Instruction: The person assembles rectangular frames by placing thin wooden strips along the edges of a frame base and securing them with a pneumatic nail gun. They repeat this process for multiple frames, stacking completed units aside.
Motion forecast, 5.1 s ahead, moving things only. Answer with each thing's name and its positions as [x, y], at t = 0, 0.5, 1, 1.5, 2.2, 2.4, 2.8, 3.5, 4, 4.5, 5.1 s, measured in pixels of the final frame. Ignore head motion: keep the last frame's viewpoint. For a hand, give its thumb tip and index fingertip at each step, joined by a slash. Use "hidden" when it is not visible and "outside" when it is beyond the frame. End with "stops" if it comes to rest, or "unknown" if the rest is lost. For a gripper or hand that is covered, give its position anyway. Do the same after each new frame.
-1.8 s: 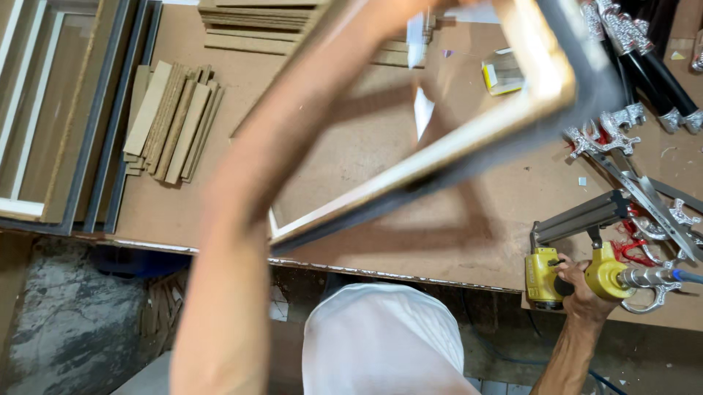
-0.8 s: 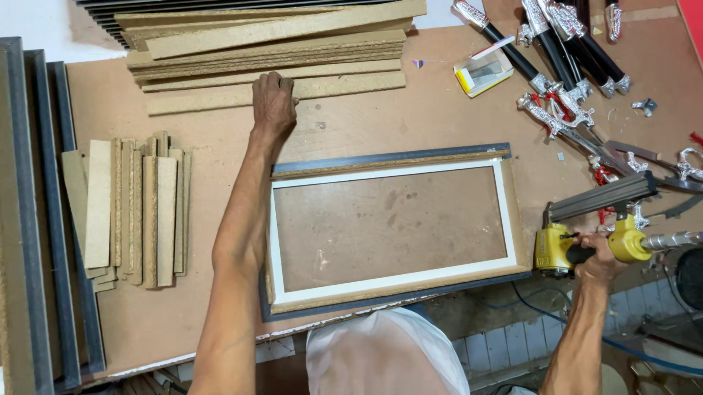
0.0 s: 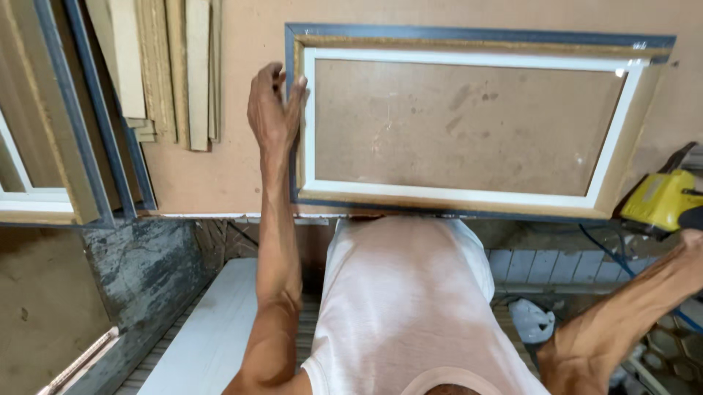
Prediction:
grey frame with white border and wooden sides: [467, 126] [431, 127] [458, 139] [250, 64] outside outside outside outside stops
left hand: [307, 80]/[283, 66] [299, 140]/[294, 119] [327, 157]/[302, 90] [166, 260]/[124, 226] [49, 197]/[25, 207] [41, 201]/[22, 210] [32, 200]/[11, 204] [42, 224]/[30, 251] [278, 142]/[246, 135] [313, 101]/[291, 85] outside

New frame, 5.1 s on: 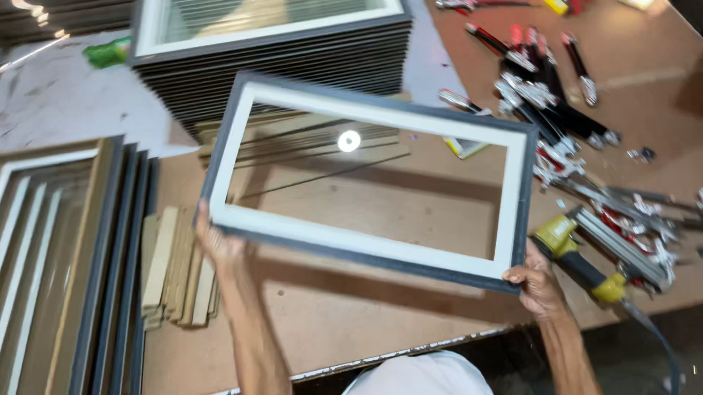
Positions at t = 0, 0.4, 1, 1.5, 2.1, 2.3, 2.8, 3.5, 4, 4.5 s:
grey glazed frame with white border: [368, 181] [378, 278] stops
yellow pneumatic nail gun: [588, 255] [588, 255] [586, 262] [604, 256] [583, 256] [582, 256] [580, 254] [579, 255] [569, 249] [511, 242]
long wooden strip: [324, 171] [324, 171] [324, 171] [318, 186] [335, 189] [335, 193] [349, 194] [368, 231] stops
left hand: [211, 206]/[218, 196] [252, 340]/[242, 337] [304, 207]/[303, 199] [307, 192]/[311, 183] [335, 200]/[335, 185] [336, 201]/[336, 189] [349, 198]/[349, 194] [364, 239]/[370, 231] [404, 231]/[410, 220] [409, 231]/[417, 223]
right hand: [508, 270]/[501, 224] [512, 314]/[498, 283] [609, 275]/[602, 272] [643, 259]/[643, 255] [595, 264]/[626, 249] [596, 260]/[628, 247] [589, 258]/[612, 247] [588, 262]/[607, 251] [579, 254]/[594, 250] [524, 259]/[531, 259]

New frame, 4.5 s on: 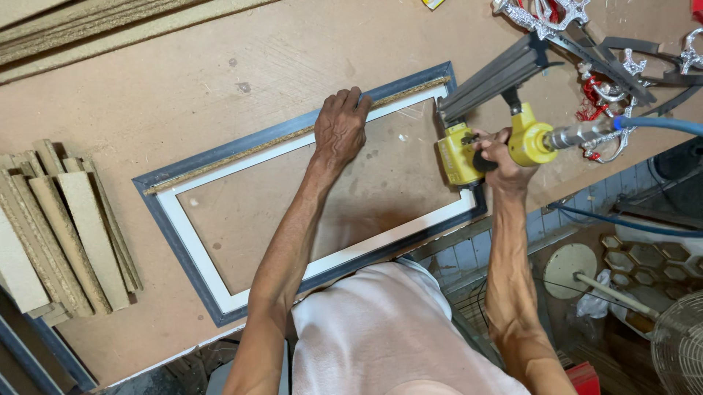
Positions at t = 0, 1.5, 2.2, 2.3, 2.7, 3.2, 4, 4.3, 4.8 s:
grey glazed frame with white border: [319, 195] [319, 195] [319, 195] [319, 195] [319, 195] [326, 194] [331, 186] [312, 179] [312, 179]
yellow pneumatic nail gun: [491, 137] [455, 147] [395, 155] [396, 156] [389, 162] [293, 189] [315, 188] [343, 167] [299, 160]
long wooden strip: [300, 134] [292, 138] [285, 135] [286, 135] [291, 131] [266, 142] [272, 137] [259, 167] [259, 167]
left hand: [355, 114]/[364, 102] [361, 118]/[371, 105] [302, 130]/[312, 121] [302, 131]/[312, 122] [297, 125]/[307, 117] [214, 157]/[229, 143] [225, 156]/[239, 142] [161, 180]/[143, 172] [56, 216]/[40, 221]
right hand: [492, 142]/[501, 141] [457, 159]/[463, 158] [401, 160]/[404, 156] [403, 162]/[405, 156] [392, 170]/[394, 164] [300, 191]/[299, 188] [321, 195]/[324, 185] [349, 171]/[351, 158] [305, 162]/[304, 155]

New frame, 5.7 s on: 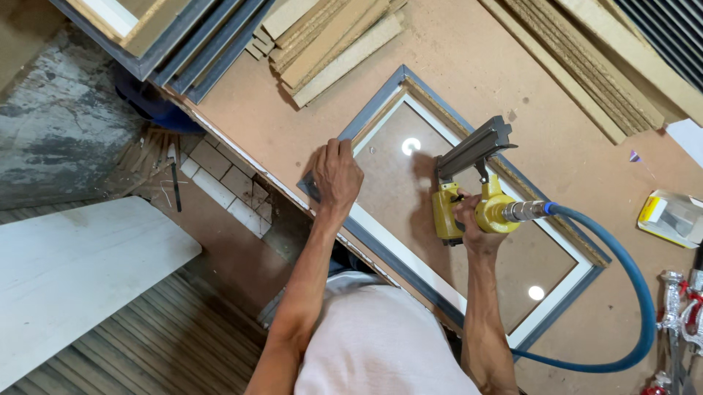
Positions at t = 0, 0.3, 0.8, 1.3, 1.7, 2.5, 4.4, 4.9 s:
grey glazed frame with white border: [456, 214] [456, 214] [456, 214] [456, 214] [456, 214] [456, 214] hidden [476, 244]
yellow pneumatic nail gun: [467, 197] [473, 197] [475, 175] [453, 126] [453, 124] [410, 165] outside outside
long wooden strip: [505, 170] [505, 170] [505, 170] [505, 170] [505, 170] [505, 170] hidden [449, 308]
short wooden strip: [362, 134] [364, 131] [366, 130] [367, 131] [366, 131] [354, 140] hidden [587, 329]
left hand: [346, 154]/[349, 146] [348, 156]/[351, 147] [355, 153]/[357, 141] [356, 153]/[357, 139] [358, 153]/[358, 140] [339, 171]/[339, 152] unknown
right hand: [466, 204]/[473, 200] [474, 206]/[479, 201] [480, 188]/[484, 183] [455, 145]/[461, 146] [457, 144]/[461, 140] [417, 186]/[420, 182] outside outside

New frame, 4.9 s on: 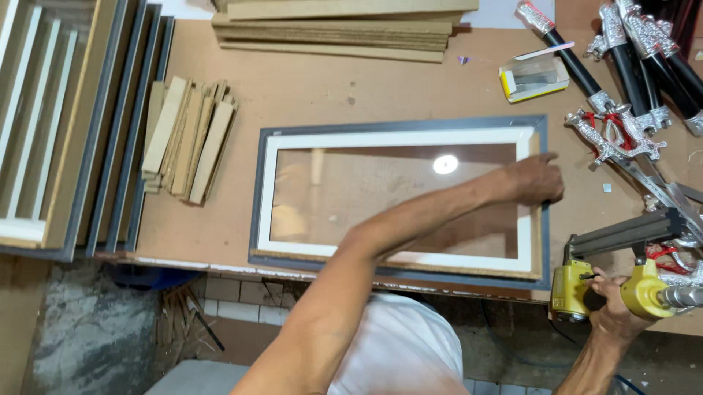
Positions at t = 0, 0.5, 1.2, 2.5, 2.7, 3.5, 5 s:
grey glazed frame with white border: [401, 203] [374, 208] stops
yellow pneumatic nail gun: [610, 280] [631, 303] [599, 286] [604, 294] [608, 294] [509, 201] [447, 198]
long wooden strip: [395, 267] [379, 280] stops
long wooden strip: [351, 8] [348, 11] [370, 99] [379, 153] [377, 151] [373, 158] [380, 162]
short wooden strip: [536, 203] [509, 210] stops
left hand: [547, 186]/[538, 191] [360, 8]/[368, 1] [365, 106]/[367, 102] [374, 163]/[385, 153] [373, 159]/[384, 150] [377, 162]/[389, 153] [386, 163]/[396, 154]
right hand: [606, 279]/[634, 273] [629, 296]/[652, 297] [589, 283]/[604, 285] [602, 293]/[623, 293] [609, 296]/[639, 292] [511, 206]/[518, 205] [448, 210]/[452, 203]

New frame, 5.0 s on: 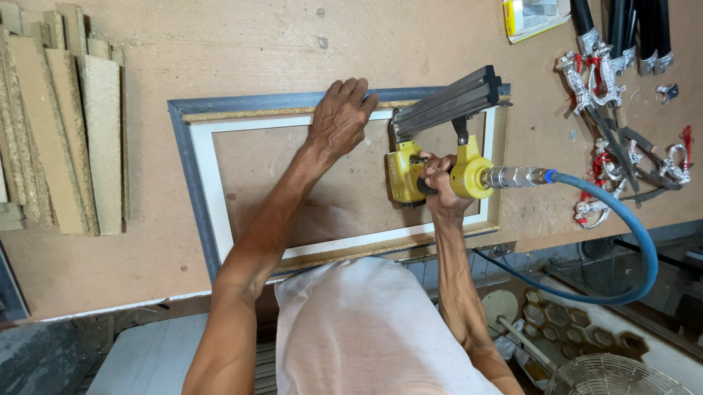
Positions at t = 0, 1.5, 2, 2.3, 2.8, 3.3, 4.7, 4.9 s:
yellow pneumatic nail gun: [437, 159] [354, 204] [361, 237] [364, 214] [344, 169] [308, 160] [269, 103] [272, 103]
long wooden strip: [346, 109] [379, 117] [378, 136] [356, 118] [360, 100] [360, 100] hidden hidden
short wooden strip: hidden hidden hidden hidden [72, 118] [178, 160] [216, 162] [217, 164]
left hand: [355, 112]/[368, 100] [269, 137]/[278, 121] [272, 146]/[276, 128] [217, 146]/[208, 124] [128, 146]/[110, 129] [177, 169]/[163, 163] [226, 168]/[203, 158] [228, 173]/[205, 161]
right hand: [438, 172]/[444, 166] [347, 222]/[357, 226] [343, 256]/[361, 267] [355, 236]/[366, 234] [343, 183]/[350, 177] [310, 168]/[311, 163] [288, 113]/[292, 112] [294, 116]/[297, 115]

